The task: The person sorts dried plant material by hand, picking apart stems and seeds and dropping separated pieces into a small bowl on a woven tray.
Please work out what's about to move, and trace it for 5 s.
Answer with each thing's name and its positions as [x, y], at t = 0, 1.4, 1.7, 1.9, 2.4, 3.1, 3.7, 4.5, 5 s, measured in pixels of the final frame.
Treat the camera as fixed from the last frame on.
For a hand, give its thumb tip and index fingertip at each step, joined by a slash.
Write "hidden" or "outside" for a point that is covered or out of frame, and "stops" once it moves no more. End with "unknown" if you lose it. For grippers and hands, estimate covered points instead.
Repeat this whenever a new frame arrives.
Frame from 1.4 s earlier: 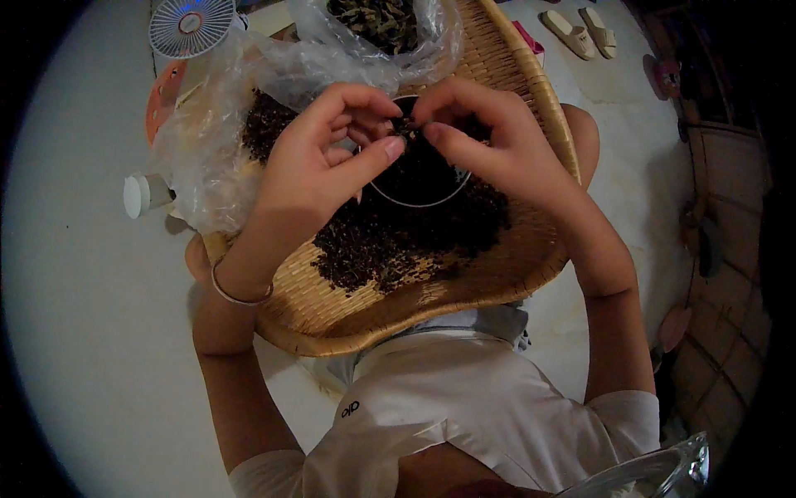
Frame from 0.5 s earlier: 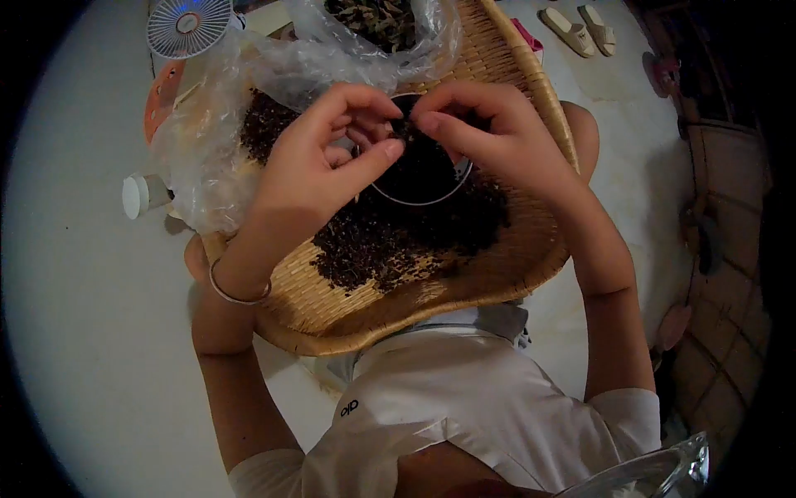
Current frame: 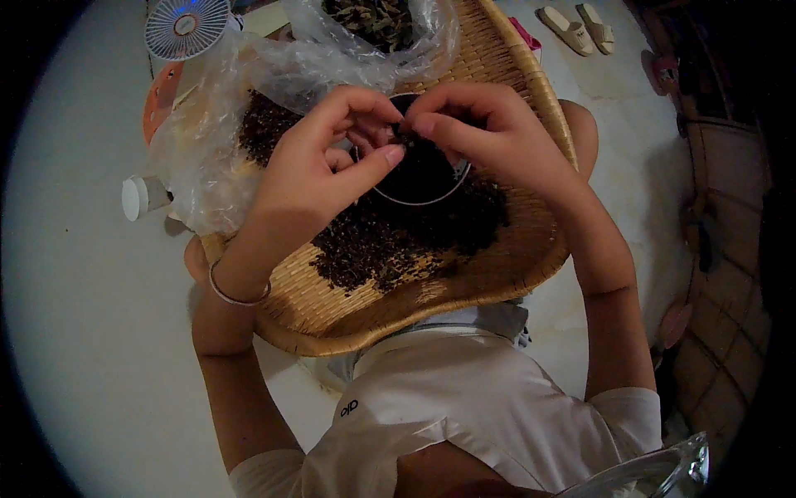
dried seed sprig: [403, 134] [404, 161] [406, 165] [407, 165] [406, 160] [406, 156] [412, 162] [411, 162] [400, 150]
left hand: [397, 158]/[392, 122] [399, 170]/[393, 123] stops
right hand: [425, 127]/[417, 128] [426, 160]/[416, 144] [427, 162]/[417, 152] [423, 162]/[414, 152] [420, 157]/[415, 150] [418, 143]/[409, 141] [417, 131]/[409, 135] [419, 146]/[413, 143] [420, 153]/[412, 146]

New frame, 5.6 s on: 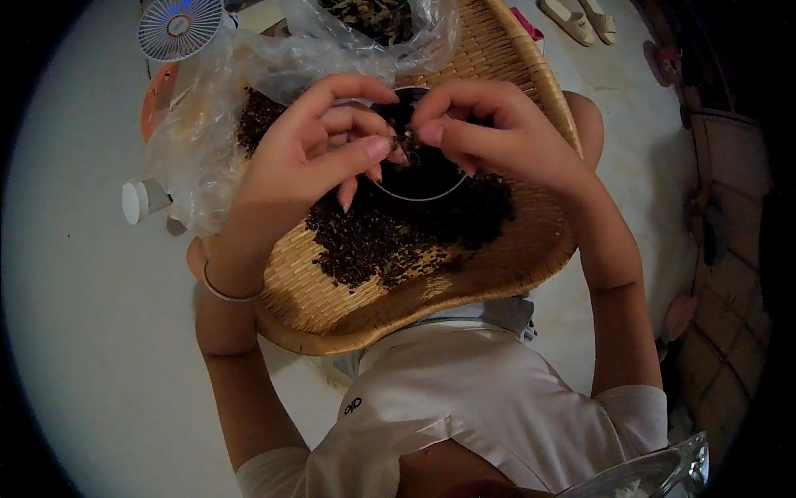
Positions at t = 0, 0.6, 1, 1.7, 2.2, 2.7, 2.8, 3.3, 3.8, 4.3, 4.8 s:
left hand: [384, 142]/[386, 94] [385, 137]/[392, 103] [386, 142]/[396, 111] [394, 150]/[397, 139] [398, 142]/[397, 146] [399, 146]/[398, 149] [398, 146]/[397, 149] [399, 144]/[399, 146] [399, 143]/[398, 146] [401, 151]/[409, 155] [403, 151]/[408, 157]
right hand: [429, 135]/[417, 137] [430, 139]/[419, 136] [431, 129]/[420, 138] [435, 103]/[422, 116] [424, 147]/[422, 117] [421, 149]/[422, 120] [420, 148]/[421, 119] [424, 146]/[418, 117] [429, 137]/[421, 113] [440, 119]/[424, 116] [433, 132]/[421, 123]

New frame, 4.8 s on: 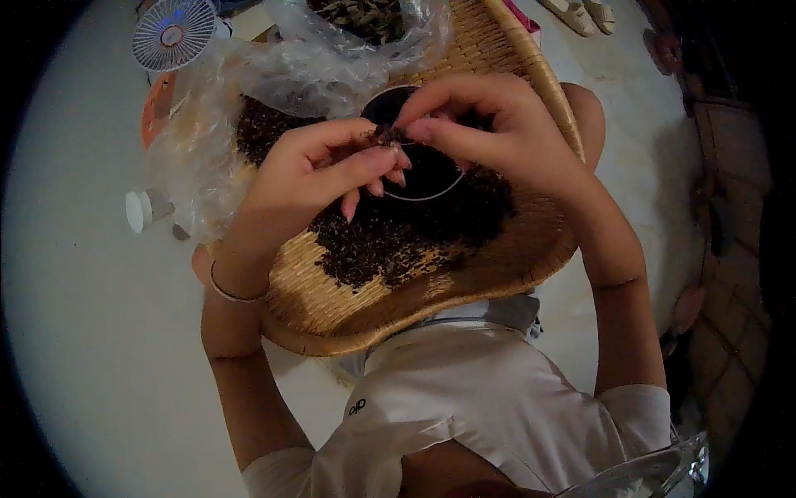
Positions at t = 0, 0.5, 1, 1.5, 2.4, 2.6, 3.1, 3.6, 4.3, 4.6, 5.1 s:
dried seed sprig: [387, 136] [381, 133] [366, 118] [402, 107] [449, 68] [430, 64] [419, 82] [403, 120] [393, 129] [359, 100] [382, 123]
right hand: [417, 134]/[406, 125] [424, 119]/[410, 121] [416, 120]/[403, 122] [422, 109]/[409, 112] [469, 39]/[416, 53] [461, 37]/[402, 55] [444, 91]/[385, 68] [430, 134]/[372, 81] [428, 147]/[368, 92] [406, 136]/[393, 112] [404, 134]/[400, 137]

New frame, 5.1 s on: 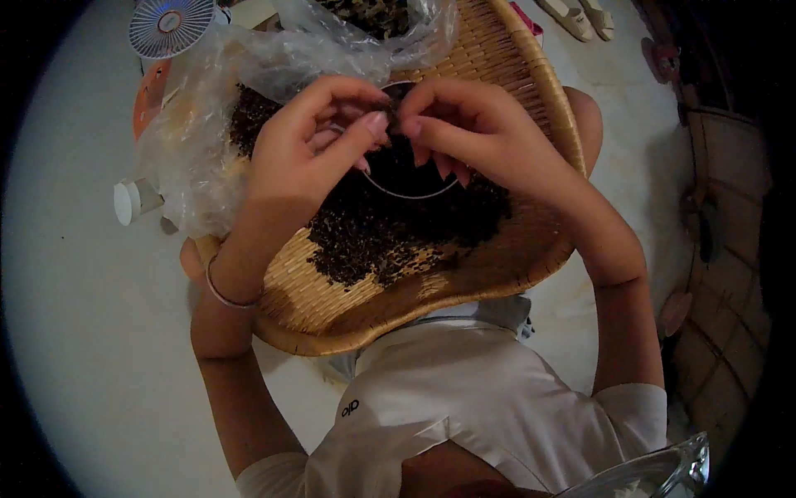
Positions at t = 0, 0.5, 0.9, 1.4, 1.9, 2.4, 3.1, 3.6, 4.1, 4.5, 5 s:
dried seed sprig: [391, 117] [392, 113] [389, 109] [390, 112] [393, 113] [398, 113] [397, 113] [377, 101] [375, 106] [391, 114] [392, 110]
left hand: [377, 122]/[378, 100] [374, 117]/[381, 98] [371, 115]/[377, 93] [374, 117]/[381, 94] [376, 118]/[383, 95] [379, 117]/[389, 99] [376, 114]/[389, 98] [361, 107]/[374, 89] [351, 113]/[375, 93] [370, 120]/[387, 100] [374, 120]/[386, 97]
right hand: [413, 129]/[408, 133] [421, 119]/[411, 132] [421, 115]/[409, 132] [415, 119]/[406, 131] [415, 120]/[410, 134] [417, 119]/[417, 134] [417, 119]/[410, 132] [420, 117]/[405, 128] [425, 103]/[402, 119] [418, 123]/[402, 124] [421, 117]/[403, 121]

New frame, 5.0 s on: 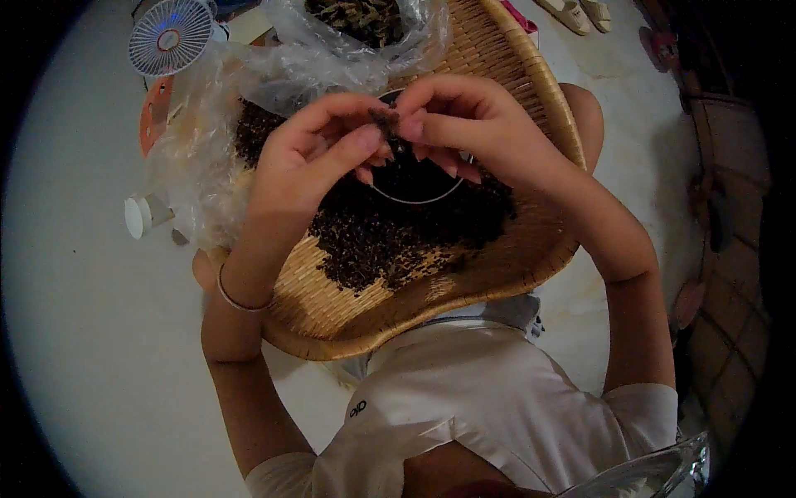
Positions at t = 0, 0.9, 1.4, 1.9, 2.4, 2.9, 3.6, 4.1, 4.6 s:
left hand: [368, 133]/[380, 109] [370, 132]/[372, 105] [370, 136]/[365, 108] [370, 135]/[370, 111] [375, 142]/[367, 121] [370, 143]/[369, 130] [371, 141]/[372, 132] [370, 141]/[373, 130] [376, 144]/[372, 124]
right hand: [412, 128]/[397, 132] [406, 127]/[399, 121] [406, 123]/[388, 112] [411, 122]/[391, 116] [409, 125]/[393, 126] stops

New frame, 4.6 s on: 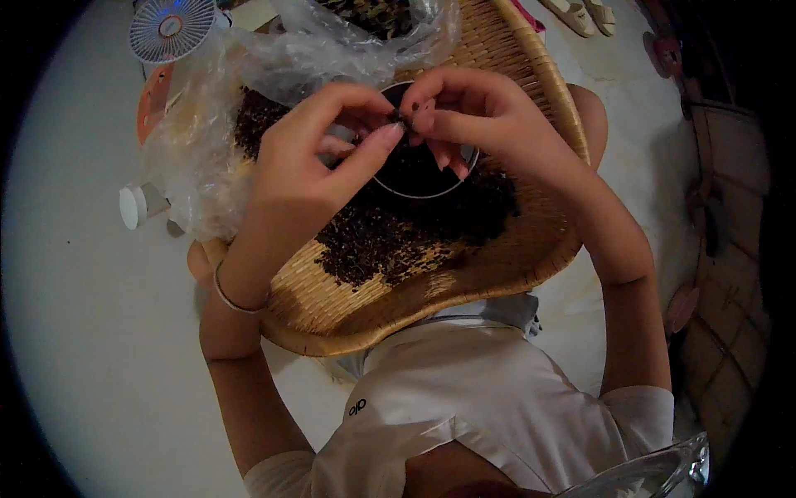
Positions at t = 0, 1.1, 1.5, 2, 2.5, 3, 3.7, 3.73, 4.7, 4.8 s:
left hand: [388, 132]/[385, 112] [382, 134]/[390, 109] [380, 133]/[389, 108] [383, 135]/[389, 106] [385, 132]/[390, 100] [380, 129]/[387, 102] [380, 126]/[383, 101] [380, 126]/[383, 100] [393, 138]/[391, 92] [392, 138]/[391, 91]
right hand: [422, 120]/[407, 117] [421, 125]/[402, 118] [419, 129]/[401, 122] [423, 129]/[403, 117] [424, 131]/[407, 120] [422, 138]/[409, 125] [423, 137]/[411, 122] [422, 136]/[412, 123] [427, 120]/[410, 116] [425, 122]/[410, 116]

